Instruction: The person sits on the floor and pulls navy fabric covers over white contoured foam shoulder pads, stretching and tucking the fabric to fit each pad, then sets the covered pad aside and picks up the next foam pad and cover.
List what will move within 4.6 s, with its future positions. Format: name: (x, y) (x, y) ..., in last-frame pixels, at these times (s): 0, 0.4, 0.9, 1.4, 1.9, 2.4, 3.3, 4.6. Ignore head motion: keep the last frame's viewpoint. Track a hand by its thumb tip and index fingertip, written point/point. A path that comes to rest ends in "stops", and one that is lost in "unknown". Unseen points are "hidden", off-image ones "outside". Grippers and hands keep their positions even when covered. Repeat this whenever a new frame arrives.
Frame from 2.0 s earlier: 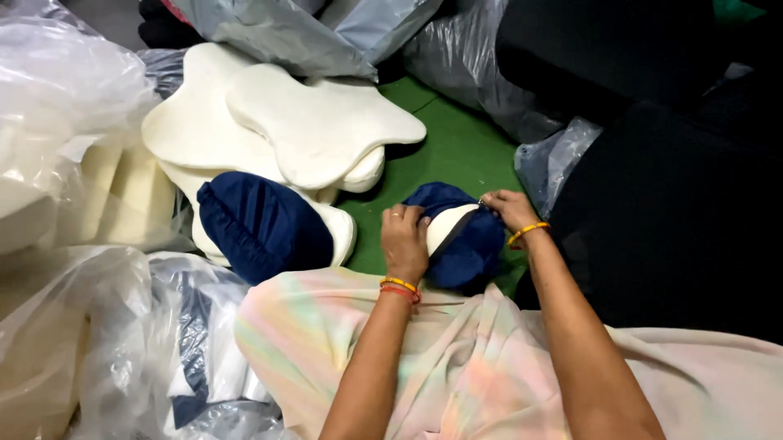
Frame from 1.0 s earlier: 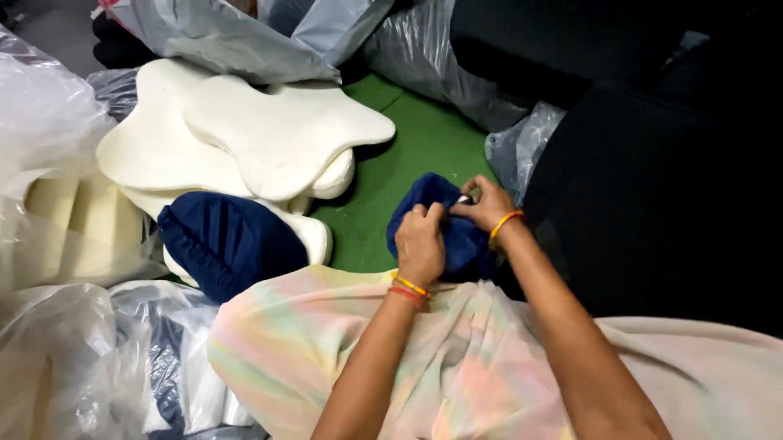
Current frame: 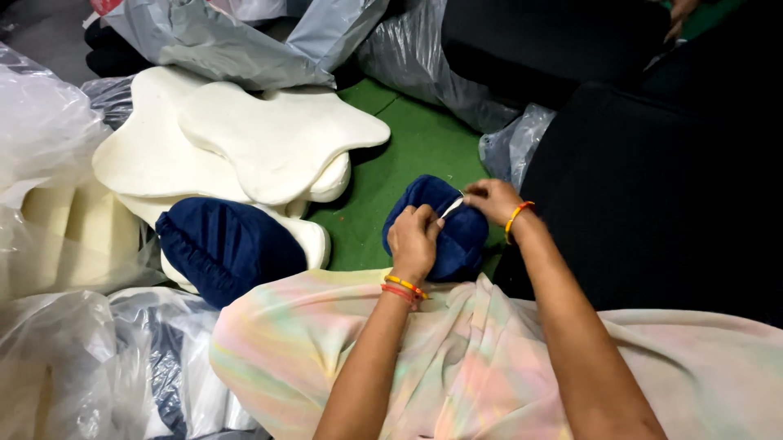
foam pad in navy zippered cover: (440, 227) (447, 233) (451, 234) (447, 228) (453, 211) (452, 212) (443, 210) (457, 235)
left hand: (443, 221)/(434, 223) (455, 227)/(446, 227) (463, 230)/(454, 231) (420, 218)/(411, 220) (448, 217)/(440, 215) (445, 216)/(445, 211) (448, 215)/(438, 212) (448, 231)/(439, 217)
right hand: (467, 187)/(463, 186) (474, 205)/(474, 200) (480, 199)/(485, 198) (467, 195)/(472, 195) (459, 221)/(484, 190) (474, 196)/(491, 176) (451, 197)/(460, 198) (468, 202)/(476, 205)

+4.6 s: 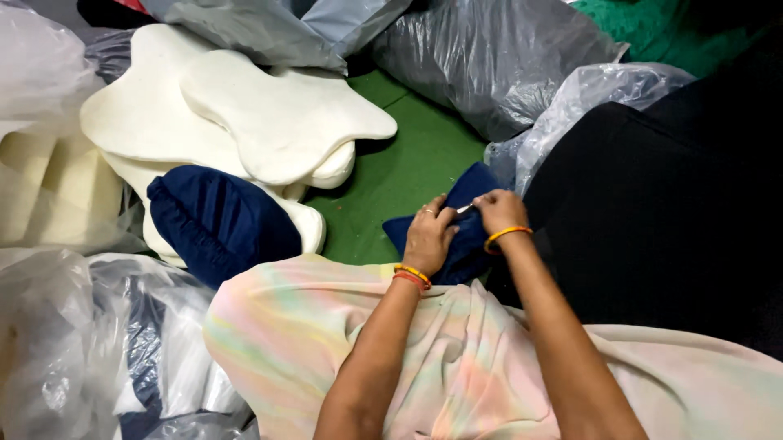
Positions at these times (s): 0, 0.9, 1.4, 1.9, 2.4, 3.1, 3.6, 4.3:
foam pad in navy zippered cover: (459, 229) (455, 222) (450, 219) (441, 212) (445, 202) (449, 202) stops
left hand: (453, 223)/(446, 208) (438, 220)/(424, 203) (416, 199)/(413, 202) (423, 205)/(414, 210) (458, 211)/(428, 196) (456, 216)/(437, 185) (449, 211)/(446, 175) (465, 197)/(459, 185)
right hand: (473, 198)/(479, 202) (503, 179)/(507, 183) (479, 179)/(483, 172) (432, 220)/(440, 205) (461, 196)/(467, 196) (480, 168)/(483, 167) (471, 175)/(476, 174) (465, 170)/(475, 174)

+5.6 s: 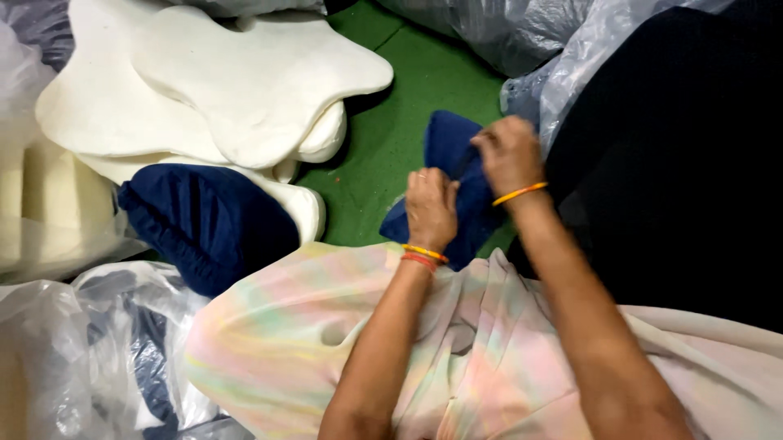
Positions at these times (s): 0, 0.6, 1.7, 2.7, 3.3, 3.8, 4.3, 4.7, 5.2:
foam pad in navy zippered cover: (453, 192) (456, 194) (453, 190) (452, 193) (463, 232) (456, 242) (458, 245) (464, 236) (454, 250)
left hand: (454, 179)/(444, 181) (459, 186)/(448, 188) (418, 187)/(411, 183) (412, 159)/(398, 158) (414, 159)/(408, 185) (412, 166)/(424, 182) (387, 165)/(383, 193) (394, 170)/(399, 199) (412, 173)/(398, 187)
right hand: (469, 150)/(477, 150) (469, 151)/(479, 149) (456, 162)/(471, 147) (486, 149)/(496, 157) (461, 156)/(454, 140) (431, 165)/(424, 176) (434, 171)/(430, 176) (452, 155)/(441, 165) (428, 169)/(425, 177)

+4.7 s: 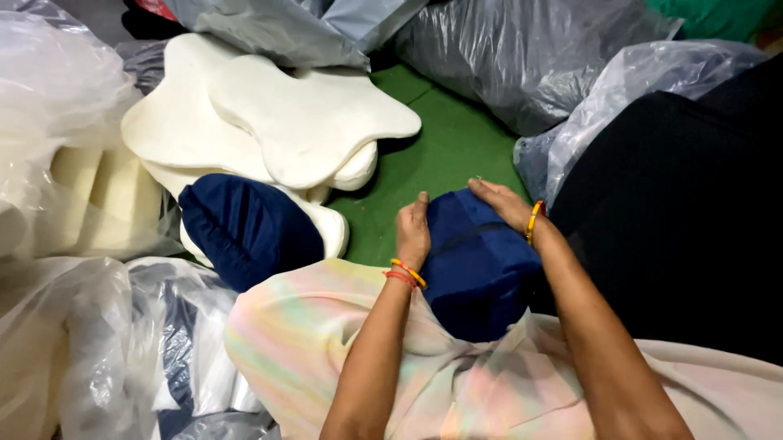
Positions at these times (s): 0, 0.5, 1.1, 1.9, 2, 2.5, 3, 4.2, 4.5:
foam pad in navy zippered cover: (477, 263) (469, 272) (460, 266) (446, 281) (450, 276) (467, 283) (479, 279) (472, 262) (466, 267)
left hand: (420, 195)/(421, 222) (440, 197)/(425, 209) (408, 190)/(406, 214) (422, 216)/(414, 220) (421, 216)/(414, 220) (484, 240)/(468, 228) (456, 221)/(451, 233) (418, 199)/(417, 222) (431, 202)/(417, 215)
right hand: (473, 188)/(462, 197) (451, 197)/(446, 205) (453, 196)/(444, 215) (477, 239)/(471, 229) (484, 221)/(476, 227) (488, 203)/(494, 212) (515, 212)/(505, 213) (463, 185)/(458, 188) (449, 194)/(457, 196)

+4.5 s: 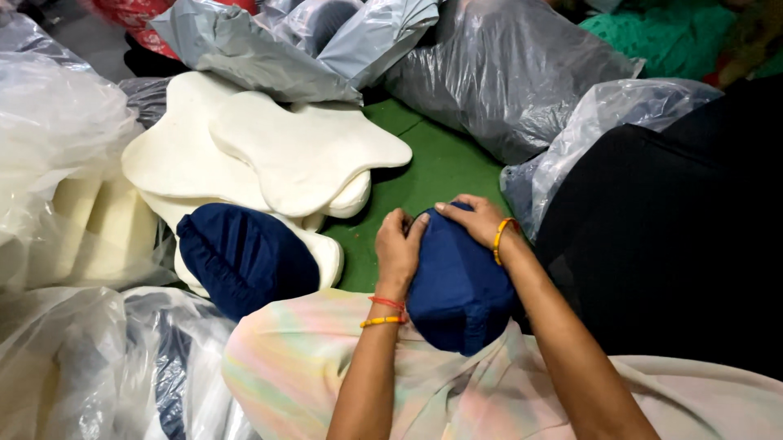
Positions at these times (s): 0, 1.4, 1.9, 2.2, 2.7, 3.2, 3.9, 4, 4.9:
foam pad in navy zippered cover: (459, 279) (442, 282) (445, 282) (436, 275) (443, 273) (436, 291) (451, 292) (454, 291) (460, 282)
left hand: (424, 217)/(410, 229) (396, 210)/(397, 232) (419, 219)/(403, 220) (394, 211)/(385, 221) (382, 213)/(383, 223) (410, 231)/(399, 233) (442, 240)/(428, 247) (458, 245)/(441, 248) (449, 232)/(438, 227)
right hand: (441, 209)/(448, 211) (422, 208)/(431, 224) (438, 207)/(433, 209) (454, 228)/(442, 219) (467, 213)/(454, 236) (453, 242)/(450, 242) (470, 218)/(472, 235) (471, 220)/(472, 237) (472, 203)/(476, 211)

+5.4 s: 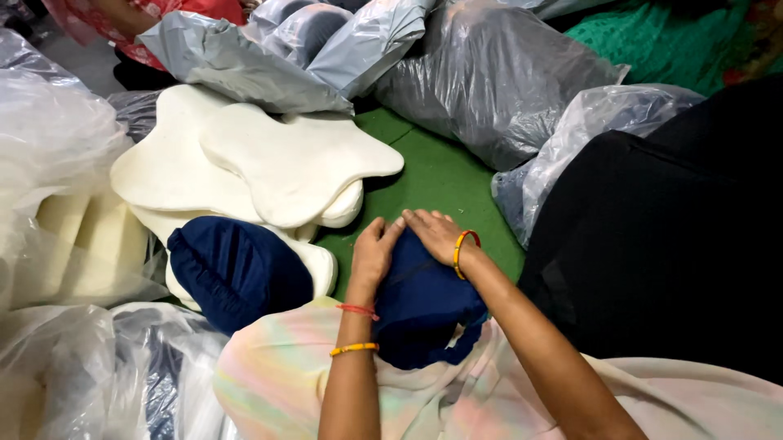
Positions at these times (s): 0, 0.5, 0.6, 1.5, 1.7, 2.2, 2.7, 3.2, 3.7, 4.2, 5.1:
foam pad in navy zippered cover: (426, 296) (445, 285) (451, 279) (430, 278) (425, 287) (430, 282) (412, 295) (414, 299) (452, 305) (446, 308) (446, 287)
left hand: (403, 225)/(386, 237) (397, 220)/(396, 243) (392, 218)/(393, 242) (371, 208)/(368, 239) (387, 215)/(377, 227) (398, 219)/(388, 228) (402, 229)/(391, 226) (409, 241)/(397, 241) (454, 251)/(437, 251) (438, 240)/(432, 239) (415, 220)/(400, 233)
right hand: (416, 229)/(405, 212) (438, 201)/(420, 218) (435, 201)/(424, 220) (413, 212)/(412, 220) (403, 219)/(405, 223) (431, 219)/(424, 229) (412, 232)/(412, 242) (443, 243)/(425, 262) (454, 227)/(456, 223) (444, 237)/(436, 226) (442, 205)/(445, 208)

